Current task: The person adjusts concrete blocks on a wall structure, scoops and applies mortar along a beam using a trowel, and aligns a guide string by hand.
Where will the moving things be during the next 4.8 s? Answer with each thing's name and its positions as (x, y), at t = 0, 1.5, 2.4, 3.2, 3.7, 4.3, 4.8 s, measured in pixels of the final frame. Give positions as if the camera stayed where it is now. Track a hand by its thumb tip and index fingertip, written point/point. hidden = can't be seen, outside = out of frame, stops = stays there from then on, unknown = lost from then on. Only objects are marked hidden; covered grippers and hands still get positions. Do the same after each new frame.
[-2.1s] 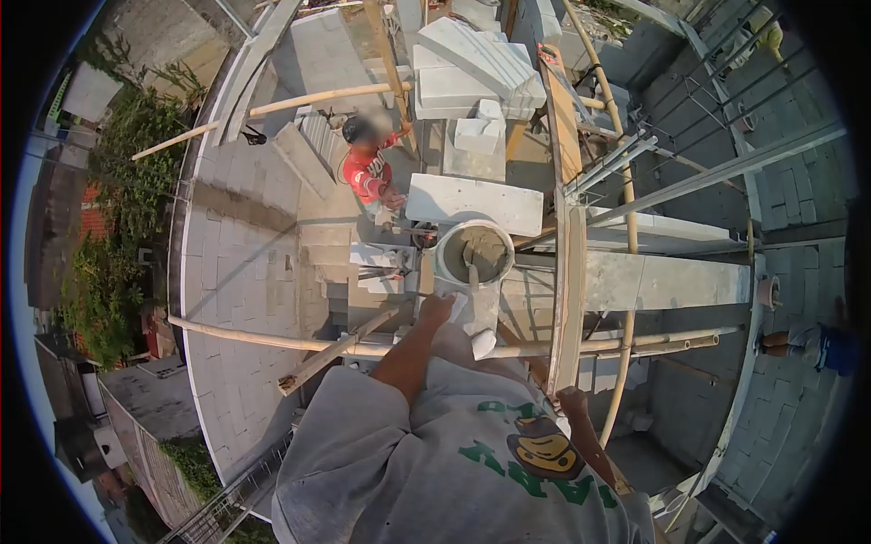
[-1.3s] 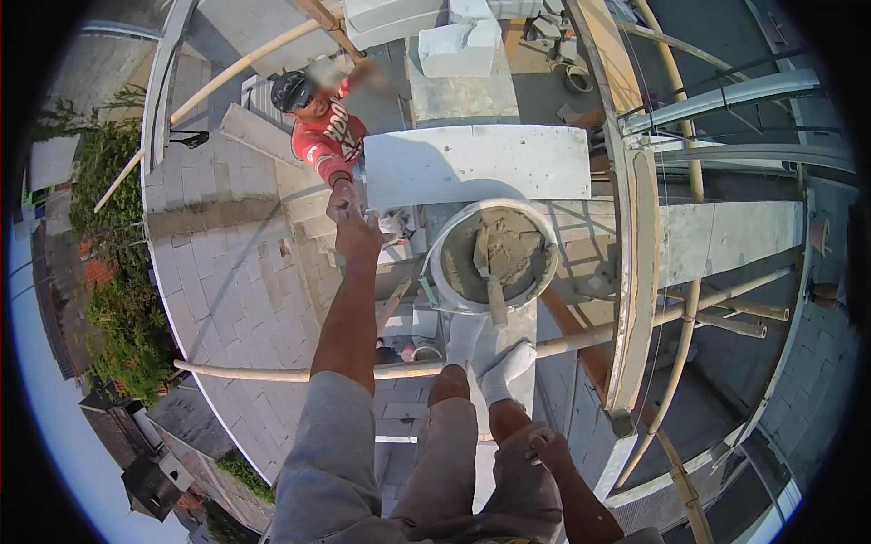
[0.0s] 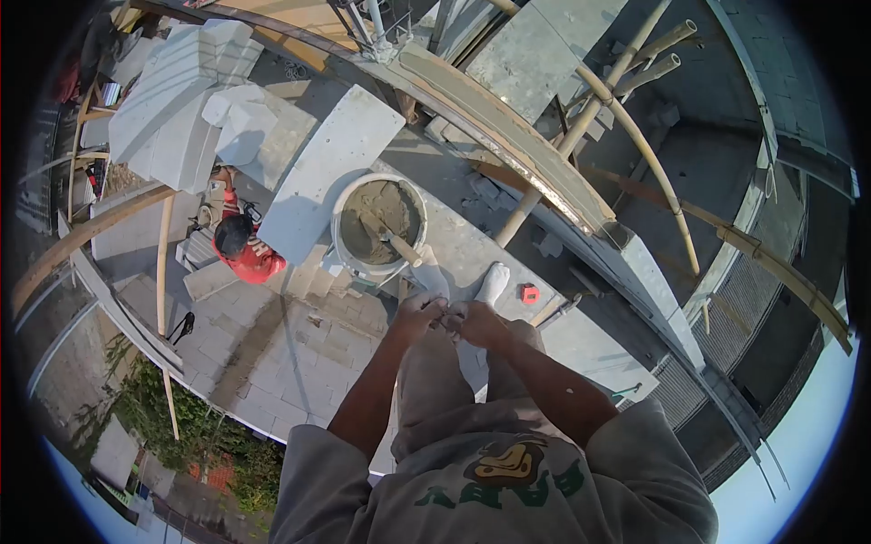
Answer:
small metal nail: (448, 316) (543, 362) (567, 343) (559, 322) (568, 325) hidden hidden
left hand: (443, 302)/(444, 308) (541, 264)/(530, 265) (588, 259)/(582, 251) (611, 231)/(608, 225) stops
right hand: (445, 321)/(447, 322) (541, 364)/(537, 364) (565, 347)/(565, 347) (557, 328)/(556, 327) stops

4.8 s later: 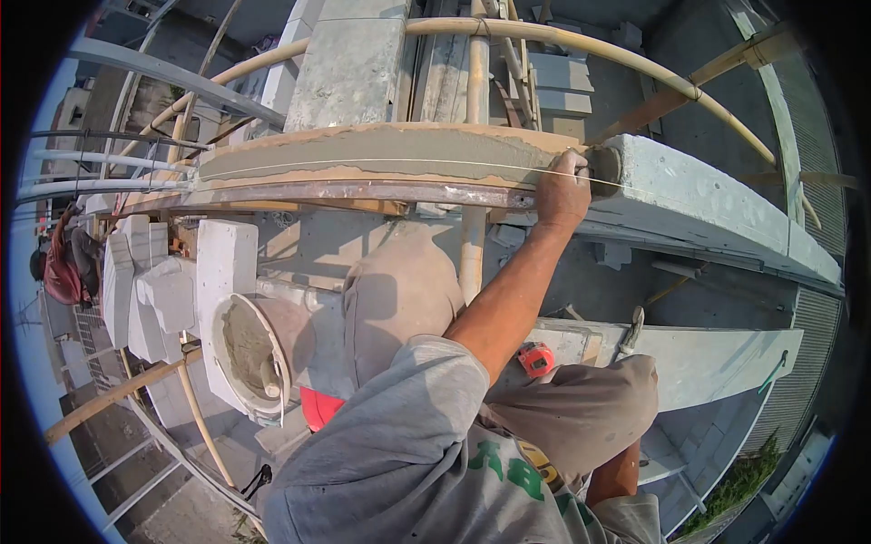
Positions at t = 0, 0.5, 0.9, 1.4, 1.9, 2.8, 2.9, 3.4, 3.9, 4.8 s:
left hand: (586, 169)/(580, 162) (571, 157)/(567, 154) (575, 161)/(570, 151) (575, 163)/(564, 156) (580, 168)/(575, 159) unknown
right hand: (627, 375)/(628, 376) (633, 363)/(634, 364) (631, 369)/(631, 369) (626, 372)/(625, 372) (628, 371)/(627, 371) (551, 283)/(555, 283) (538, 283)/(542, 282) (536, 279)/(541, 277) (544, 277)/(548, 271) (556, 265)/(562, 264)

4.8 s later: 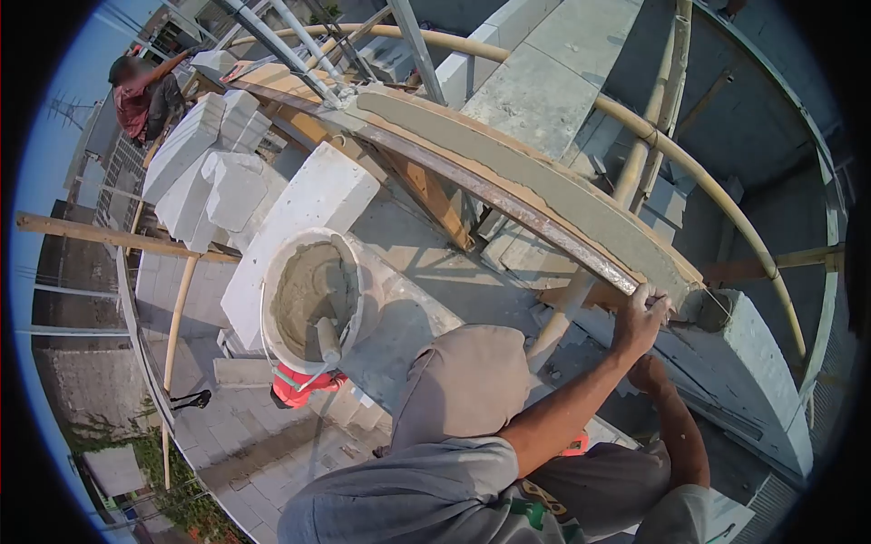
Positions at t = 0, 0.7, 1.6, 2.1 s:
left hand: (665, 299)/(660, 295) (658, 296)/(651, 289) (658, 293)/(652, 287) (647, 280)/(643, 280)
right hand: (629, 368)/(632, 369) (617, 360)/(613, 361) (629, 348)/(627, 347) (619, 345)/(619, 347)

